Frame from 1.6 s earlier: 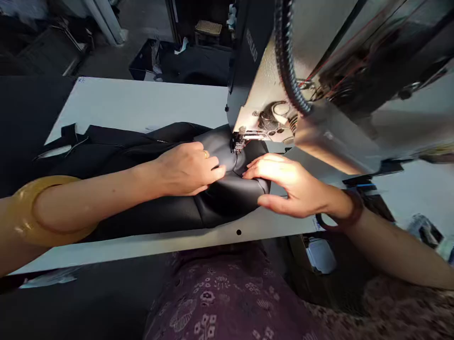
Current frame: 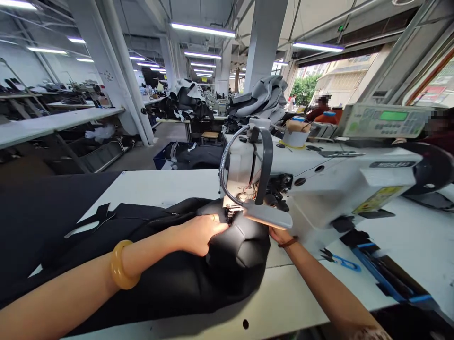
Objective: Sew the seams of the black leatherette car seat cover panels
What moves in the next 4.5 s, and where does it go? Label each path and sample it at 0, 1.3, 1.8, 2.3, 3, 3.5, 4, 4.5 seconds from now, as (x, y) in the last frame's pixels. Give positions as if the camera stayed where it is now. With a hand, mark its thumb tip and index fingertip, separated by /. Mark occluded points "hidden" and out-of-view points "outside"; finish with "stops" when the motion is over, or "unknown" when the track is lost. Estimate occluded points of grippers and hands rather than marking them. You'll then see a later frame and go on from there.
black leatherette seat cover: (174, 264) (180, 265) (184, 266) (182, 240) (176, 253) (175, 227) (173, 226) (170, 237)
left hand: (208, 247)/(220, 239) (220, 233)/(227, 227) (219, 237)/(227, 225) (222, 245)/(229, 226) (216, 242)/(231, 233) (214, 238)/(228, 233) (216, 232)/(225, 224) (210, 237)/(220, 233)
right hand: (260, 212)/(256, 214) (238, 242)/(225, 243) (234, 241)/(223, 247) (237, 246)/(224, 250) (267, 245)/(264, 234) (240, 267)/(239, 261) (239, 255)/(242, 254) (222, 255)/(224, 252)

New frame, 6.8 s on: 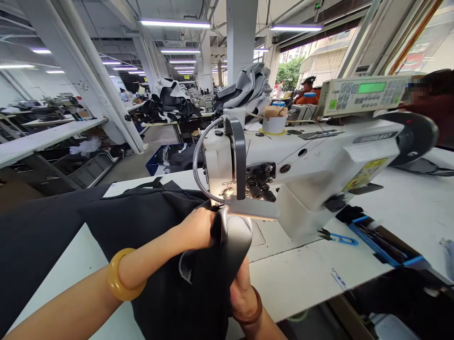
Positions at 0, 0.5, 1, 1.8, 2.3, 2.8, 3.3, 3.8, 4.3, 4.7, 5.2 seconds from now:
black leatherette seat cover: (174, 269) (177, 269) (178, 250) (172, 238) (174, 237) (166, 300) (181, 291) (189, 309) (183, 305) (189, 300) (192, 310)
left hand: (214, 236)/(218, 234) (216, 241)/(227, 223) (214, 242)/(231, 226) (211, 233)/(227, 226) (218, 235)/(227, 226) (179, 237)/(179, 240) (212, 226)/(215, 233) (220, 226)/(224, 225) (217, 227)/(225, 226) (218, 224)/(223, 222) (219, 225)/(224, 221)
right hand: (230, 247)/(217, 245) (237, 243)/(222, 259) unknown

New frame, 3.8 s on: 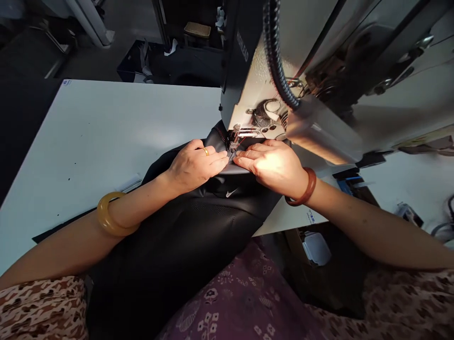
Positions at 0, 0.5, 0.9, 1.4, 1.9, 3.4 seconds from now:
right hand: (245, 163)/(238, 164) (241, 175)/(233, 164) (246, 164)/(236, 159) (244, 165)/(236, 156) (235, 179)/(233, 166) (241, 172)/(237, 161)

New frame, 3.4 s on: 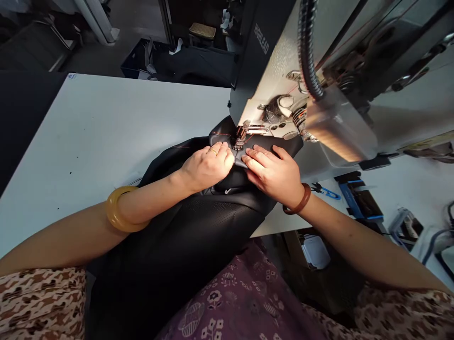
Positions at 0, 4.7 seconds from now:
black leatherette seat cover: (184, 229) (171, 256)
left hand: (227, 158)/(230, 153) (166, 241)/(150, 253)
right hand: (247, 170)/(243, 159) (224, 251)/(219, 247)

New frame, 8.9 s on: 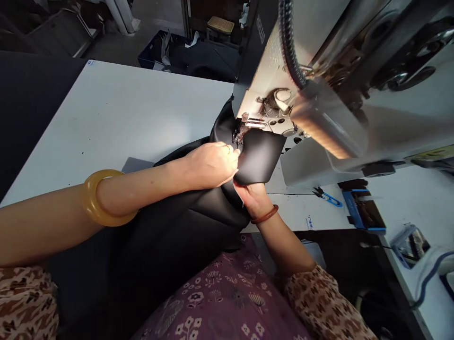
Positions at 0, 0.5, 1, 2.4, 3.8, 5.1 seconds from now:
black leatherette seat cover: (188, 222) (184, 226) (184, 220) (168, 216) (167, 207) (165, 210)
left hand: (237, 169)/(233, 162) (226, 171)/(234, 164) (227, 168)/(234, 161) (238, 175)/(230, 157) (232, 171)/(223, 154) (234, 171)/(232, 152)
right hand: (246, 151)/(236, 148) (242, 164)/(240, 159) (240, 163)/(243, 158) (254, 147)/(243, 151) (251, 142)/(239, 140) (253, 144)/(240, 141)

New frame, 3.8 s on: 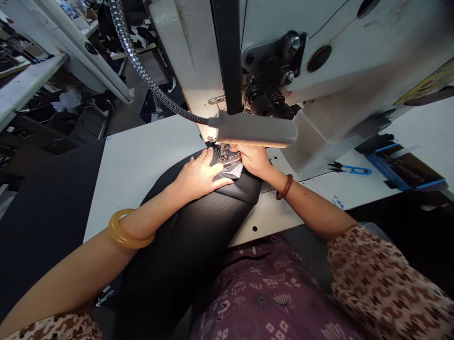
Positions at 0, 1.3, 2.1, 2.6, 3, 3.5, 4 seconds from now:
black leatherette seat cover: (184, 231) (185, 234) (183, 238) (175, 215) (207, 168) (215, 194) (224, 189)
left hand: (229, 181)/(218, 169) (230, 181)/(225, 164) (229, 180)/(229, 162) (180, 225)/(212, 214) (170, 133)/(181, 117) (199, 187)/(202, 188) (203, 154)/(205, 164)

